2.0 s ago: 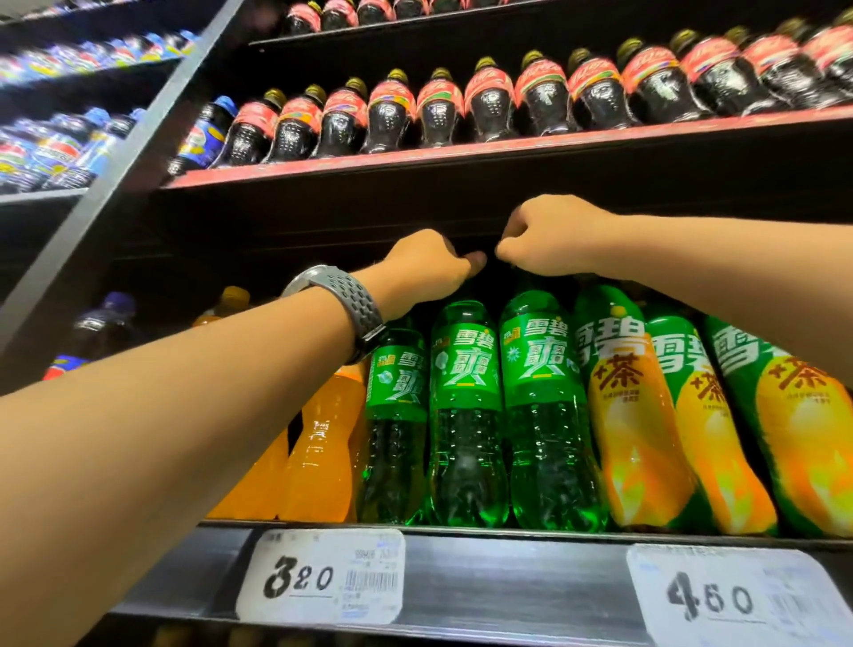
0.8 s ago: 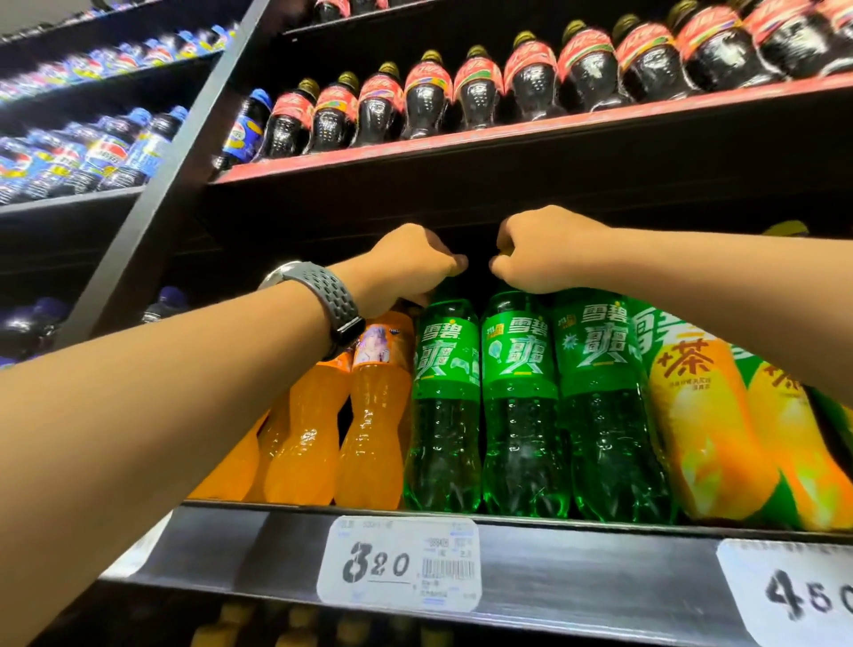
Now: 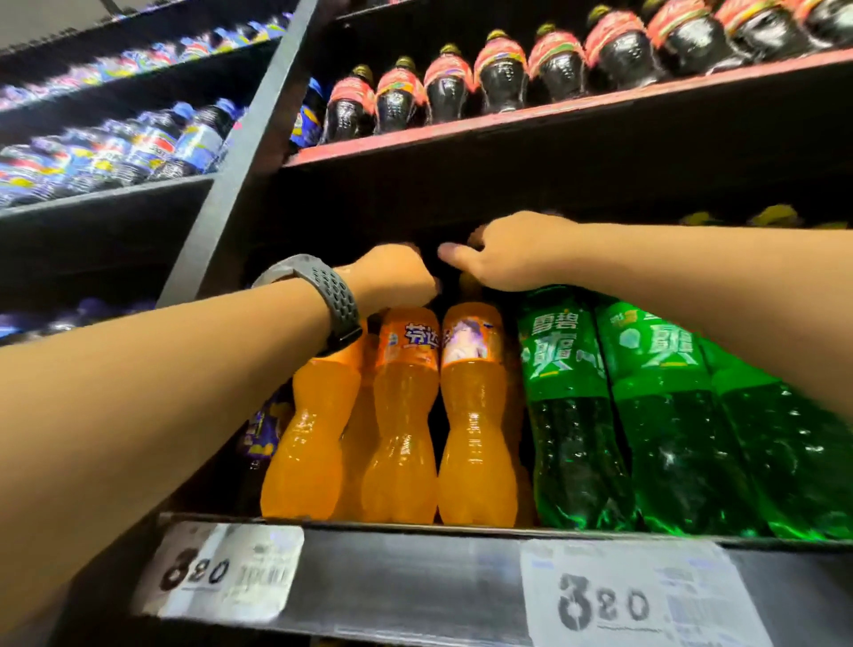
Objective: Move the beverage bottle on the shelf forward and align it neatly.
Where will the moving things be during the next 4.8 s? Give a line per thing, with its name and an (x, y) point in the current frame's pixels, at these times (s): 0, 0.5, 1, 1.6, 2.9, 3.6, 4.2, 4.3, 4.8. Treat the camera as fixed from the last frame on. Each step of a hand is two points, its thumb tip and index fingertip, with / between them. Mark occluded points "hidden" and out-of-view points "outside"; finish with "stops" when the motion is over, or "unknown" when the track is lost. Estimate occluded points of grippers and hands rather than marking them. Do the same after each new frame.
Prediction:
orange Fanta bottle: (476, 407) (474, 399) (485, 392) (483, 394) (488, 375) stops
orange Fanta bottle: (404, 407) (378, 402) (392, 393) (413, 383) stops
orange Fanta bottle: (317, 420) (317, 420) (317, 420) (322, 397) (341, 375) stops
left hand: (436, 275)/(422, 275) (427, 266)/(421, 270) (439, 259)/(431, 260) (377, 277)/(362, 279) (458, 266)/(459, 240) outside/(805, 421) unknown
right hand: (437, 246)/(474, 245) (447, 266)/(484, 272) (457, 249)/(460, 253) (472, 259)/(462, 259) (519, 221)/(515, 211) outside unknown

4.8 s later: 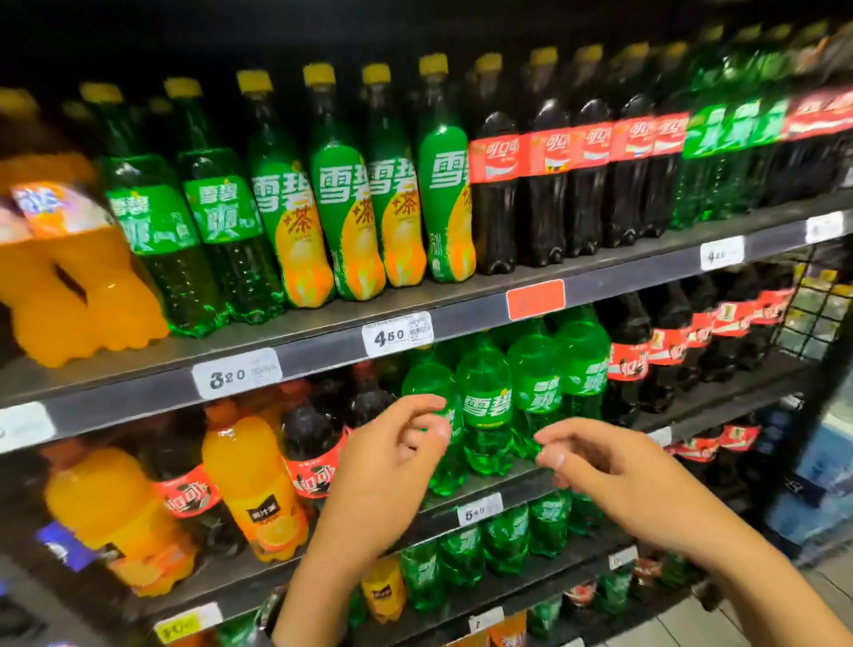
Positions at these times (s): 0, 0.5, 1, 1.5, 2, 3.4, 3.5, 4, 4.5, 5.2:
left hand: (447, 424)/(457, 408) (334, 105)/(314, 68) (358, 133)/(306, 117) (340, 141)/(296, 118) (350, 123)/(310, 63) outside outside outside outside outside
right hand: (547, 457)/(533, 446) (428, 116)/(417, 85) (364, 85)/(396, 88) (386, 79)/(392, 64) (386, 82)/(387, 25) outside outside outside outside outside

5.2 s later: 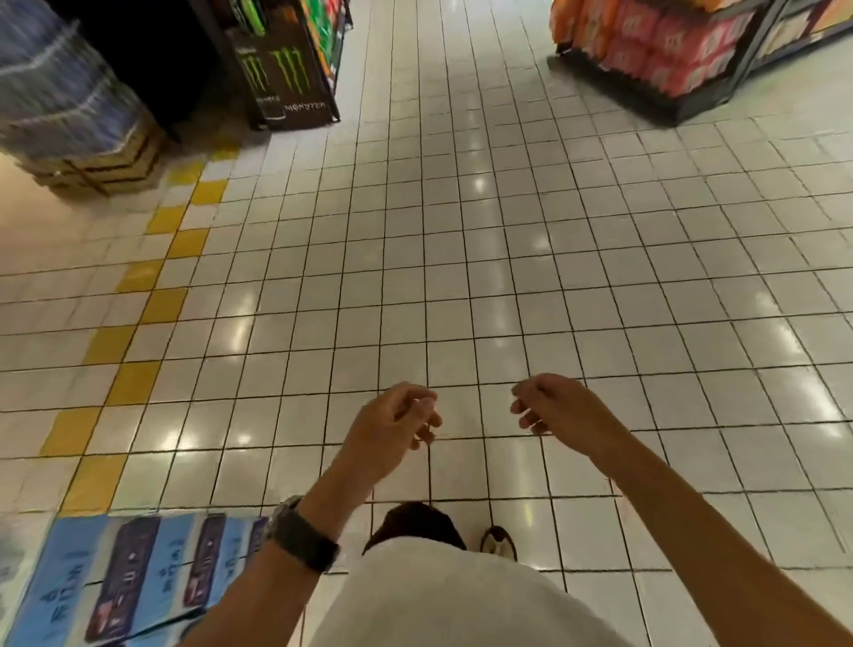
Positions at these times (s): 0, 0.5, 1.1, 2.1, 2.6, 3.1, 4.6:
left hand: (427, 402)/(438, 400) (427, 263)/(432, 266) (467, 94)/(470, 99) outside outside outside outside
right hand: (520, 389)/(511, 397) (467, 242)/(463, 248) (508, 120)/(504, 126) outside outside outside outside

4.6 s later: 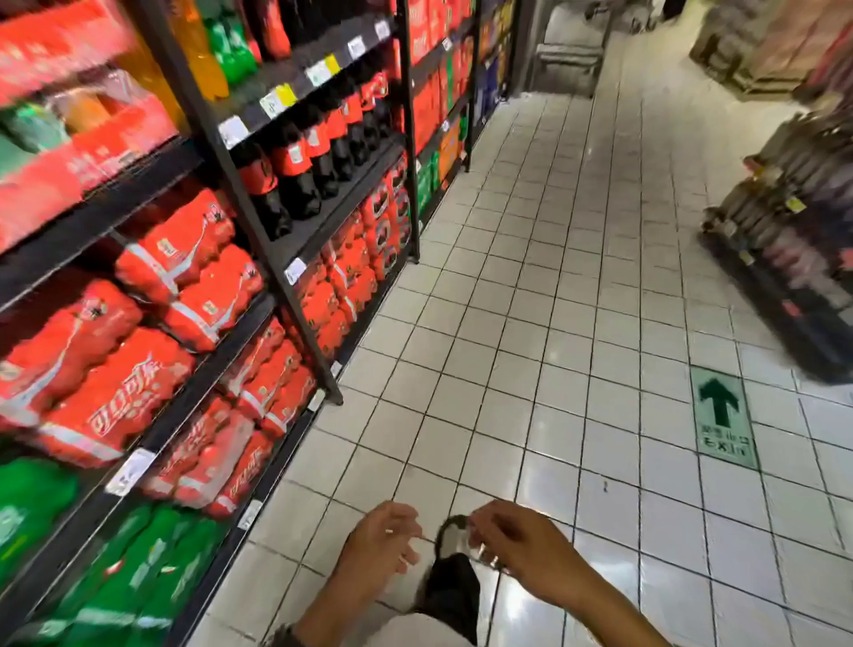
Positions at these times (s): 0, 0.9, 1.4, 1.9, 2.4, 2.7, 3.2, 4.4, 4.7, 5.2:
large Coca-Cola bottle: (263, 191) (263, 191) (263, 191) (263, 191) (263, 191) (263, 191) (244, 208) (245, 211) (240, 212) (250, 210)
large Coca-Cola bottle: (296, 171) (296, 171) (296, 171) (296, 171) (296, 171) (296, 171) (290, 184) (279, 185) (266, 187) (268, 188)
left hand: (412, 536)/(417, 527) (510, 229)/(514, 223) (410, 214)/(408, 211) (312, 183)/(306, 180) (273, 223)/(258, 214) (274, 226)/(248, 222) (264, 217)/(217, 227) (272, 226)/(236, 226) (266, 230)/(231, 233) (287, 212)/(261, 207)
right hand: (479, 526)/(471, 540) (563, 217)/(560, 224) (430, 192)/(431, 199) (335, 162)/(334, 167) (300, 203)/(288, 198) (308, 213)/(295, 204) (291, 213)/(280, 184) (285, 225)/(284, 193) (276, 215)/(274, 187) (274, 222)/(275, 188)

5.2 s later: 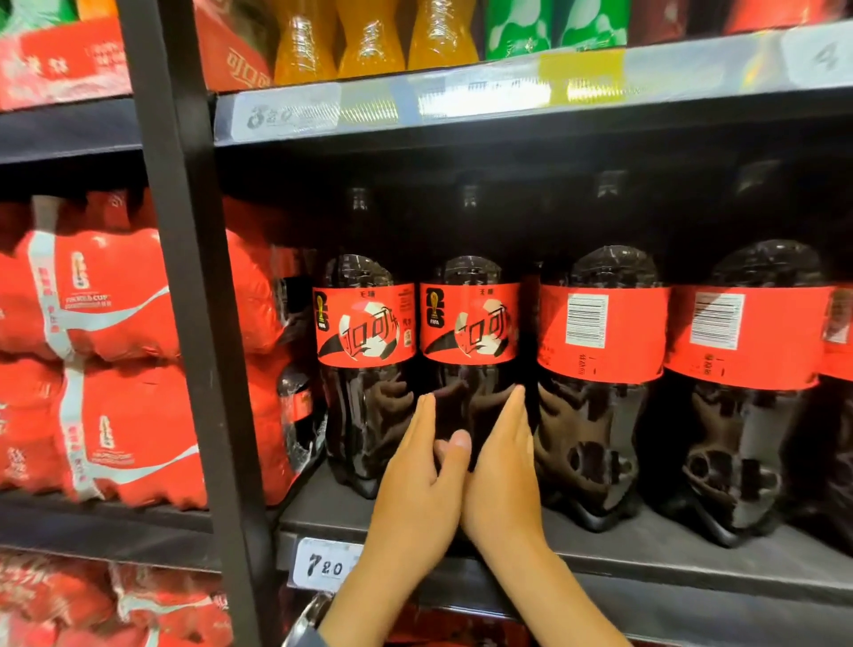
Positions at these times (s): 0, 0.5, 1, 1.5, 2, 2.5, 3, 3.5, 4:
left hand: (464, 432)/(432, 381) (461, 441)/(434, 391) (620, 502)/(580, 423) (605, 504)/(579, 429) (618, 517)/(597, 444) (595, 493)/(573, 429) (601, 500)/(590, 446) (787, 523)/(762, 436) (760, 556)/(779, 479)
right hand: (444, 435)/(526, 380) (483, 469)/(525, 394) (641, 491)/(672, 421) (673, 493)/(661, 430) (657, 469)/(648, 418) (646, 487)/(627, 423) (652, 497)/(624, 436) (815, 476)/(814, 417) (847, 493)/(804, 430)

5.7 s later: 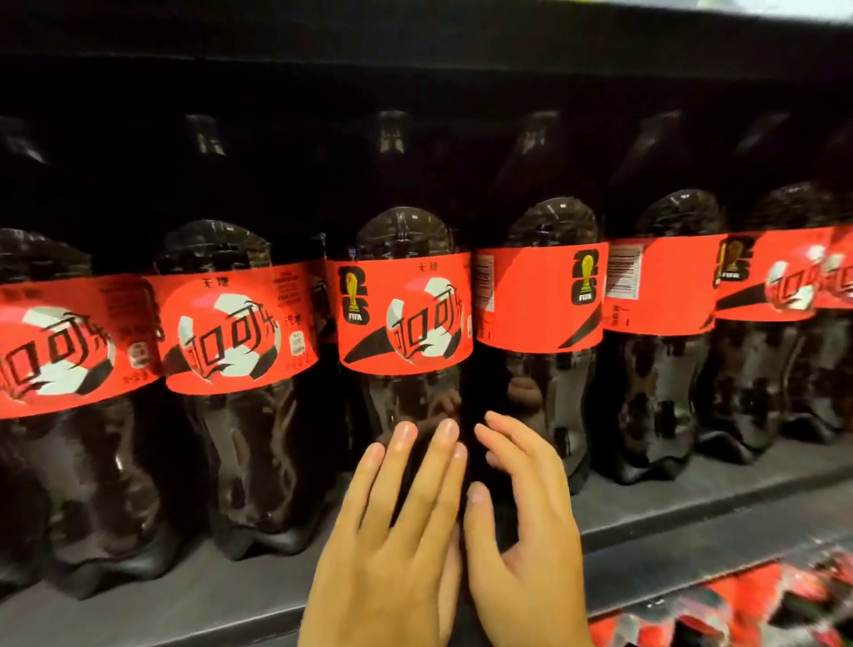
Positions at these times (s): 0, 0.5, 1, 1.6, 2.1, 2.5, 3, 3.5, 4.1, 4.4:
large Coca-Cola bottle: (540, 344) (562, 339) (583, 333) (565, 338) (589, 335) (588, 333) (616, 332) stops
large Coca-Cola bottle: (660, 330) (660, 330) (660, 330) (652, 332) (669, 324) (669, 324) (668, 324) (684, 322) (704, 320) (716, 321)

